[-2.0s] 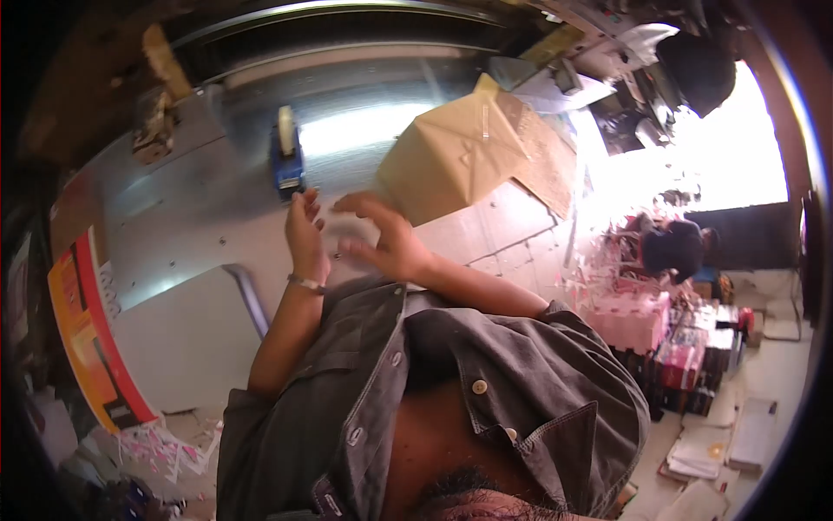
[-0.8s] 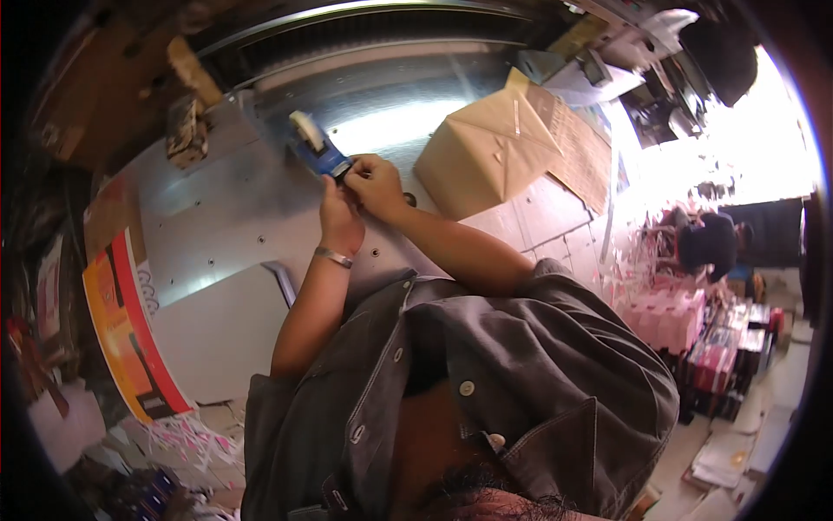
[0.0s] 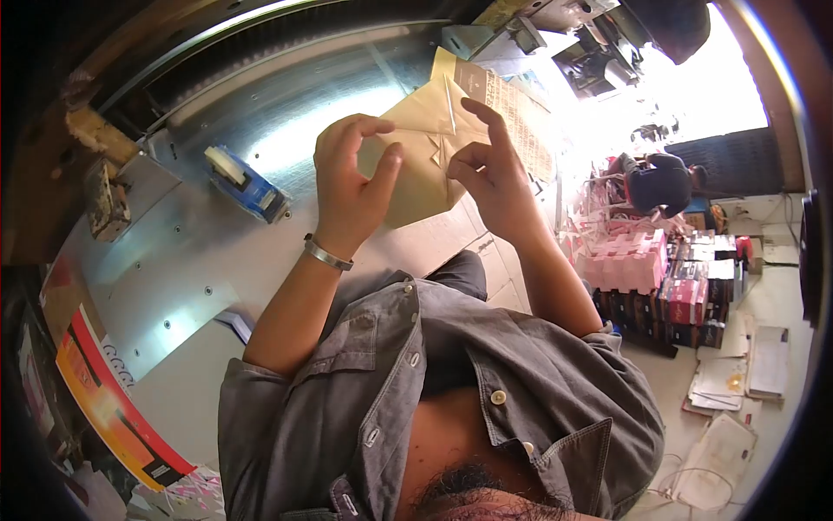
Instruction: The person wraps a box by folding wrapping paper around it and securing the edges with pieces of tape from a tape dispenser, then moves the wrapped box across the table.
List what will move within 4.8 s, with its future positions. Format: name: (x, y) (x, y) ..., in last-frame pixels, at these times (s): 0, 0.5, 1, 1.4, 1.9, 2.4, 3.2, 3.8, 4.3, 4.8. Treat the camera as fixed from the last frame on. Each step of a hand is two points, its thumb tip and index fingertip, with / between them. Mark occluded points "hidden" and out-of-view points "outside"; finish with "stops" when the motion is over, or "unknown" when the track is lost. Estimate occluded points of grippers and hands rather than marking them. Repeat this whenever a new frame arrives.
piece of clear tape: (446, 173) (436, 154) (440, 154) (440, 154) hidden hidden hidden hidden hidden hidden
piece of clear tape: hidden hidden hidden hidden hidden hidden (295, 224) (450, 137) (438, 141) (422, 127)
left hand: (394, 147)/(386, 126) (420, 142)/(417, 119) (427, 148)/(424, 116) (435, 161)/(428, 113) (331, 151)/(317, 122) (270, 222)/(284, 206) (275, 210)/(277, 209) (432, 122)/(425, 111) (422, 126)/(412, 121) (391, 104)/(364, 83)
right hand: (460, 170)/(469, 109) (448, 161)/(452, 113) (464, 149)/(478, 106) (473, 151)/(482, 115) (435, 225)/(426, 178) (263, 200)/(266, 187) (309, 228)/(314, 228) (465, 158)/(473, 109) (457, 159)/(462, 110) (439, 139)/(451, 50)

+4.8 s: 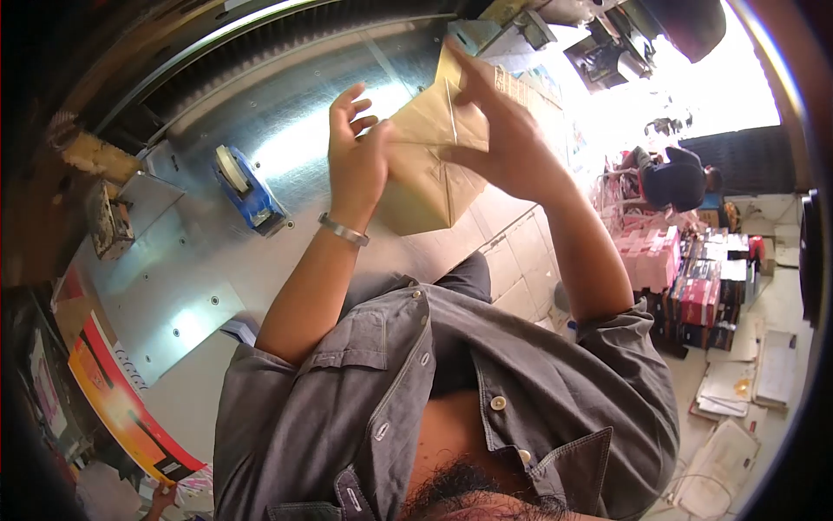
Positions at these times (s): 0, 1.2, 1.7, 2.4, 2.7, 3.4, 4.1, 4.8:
box wrapped in brown paper: (427, 156) (416, 153) (416, 153) (416, 153) (407, 158) (400, 133) (382, 108) (383, 112)
left hand: (388, 115)/(360, 92) (380, 214)/(335, 167) (342, 229)/(303, 195) (476, 230)/(450, 146) (439, 266)/(387, 192) (394, 105)/(394, 99) (364, 189)/(351, 162) (396, 244)/(365, 209)
right hand: (437, 156)/(449, 57) (469, 88)/outside (469, 71)/(486, 16) (509, 168)/(492, 143) (468, 198)/(467, 168) (440, 150)/(459, 117) (454, 168)/(437, 152) (440, 184)/(445, 156)

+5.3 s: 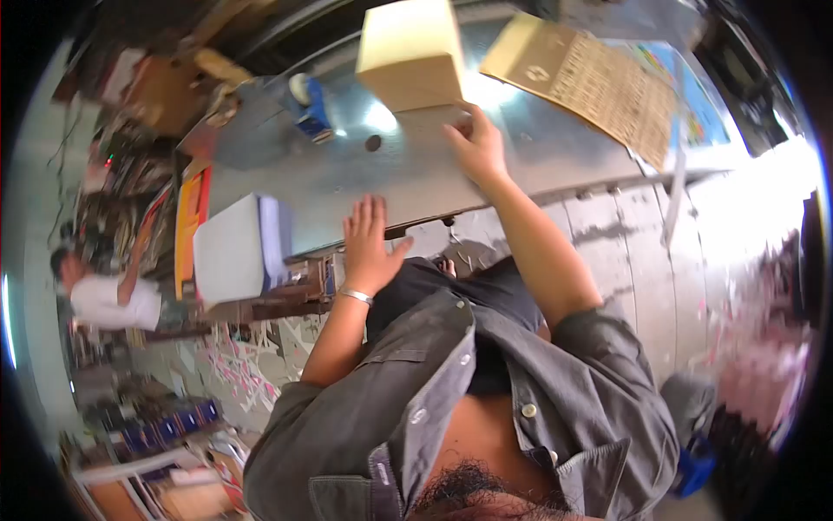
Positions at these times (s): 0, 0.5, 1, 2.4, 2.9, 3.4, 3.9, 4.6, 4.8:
left hand: (409, 236)/(386, 198) (378, 372)/(367, 363) (394, 384)/(388, 385) (402, 280)/(398, 284) (370, 253)/(369, 259) (356, 280)/(357, 286) (369, 364)/(369, 370) (352, 335)/(361, 337) (256, 312)/(277, 300)
right hand: (446, 130)/(460, 106) (448, 129)/(450, 114) (451, 129)/(453, 116) (531, 374)/(546, 368) (479, 359)/(497, 354) (511, 375)/(527, 370) (589, 342)/(596, 336) (548, 301)/(553, 295) (509, 237)/(511, 224)

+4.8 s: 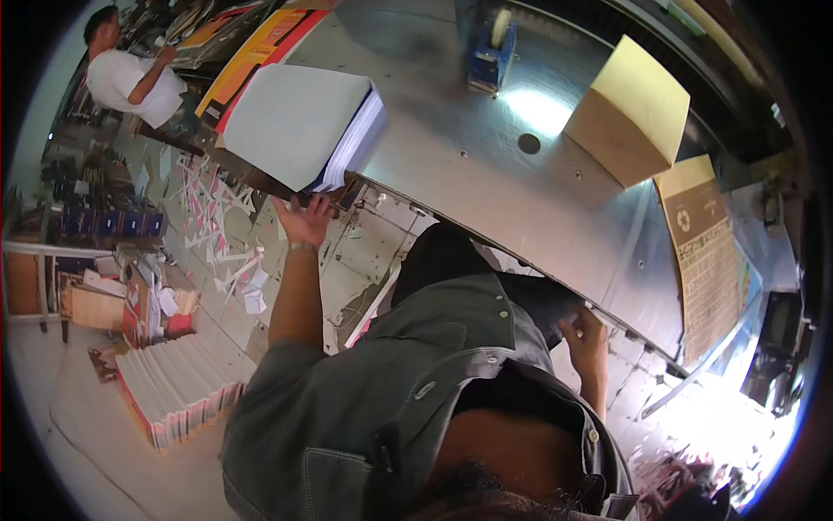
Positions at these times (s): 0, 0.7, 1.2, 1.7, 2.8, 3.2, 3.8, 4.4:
blue tape dispenser: (492, 53) (492, 53) (492, 53) (492, 53) (493, 45) (487, 97) (266, 193) (231, 161)
stack of white paper: (302, 126) (298, 122) (322, 85) (360, 36) stops
left hand: (274, 196)/(301, 193) (269, 154)/(265, 148) (301, 107)/(282, 103) (334, 36)/(325, 58) (514, 75)/(460, 45) (480, 132)/(457, 95) (286, 210)/(264, 212) (249, 157)/(231, 175)
right hand: (563, 324)/(571, 312) (552, 254)/(563, 231) (545, 254)/(560, 234) (550, 250)/(565, 232) (557, 251)/(568, 234) (558, 252)/(567, 235) (554, 246)/(561, 233) (553, 239)/(561, 228)

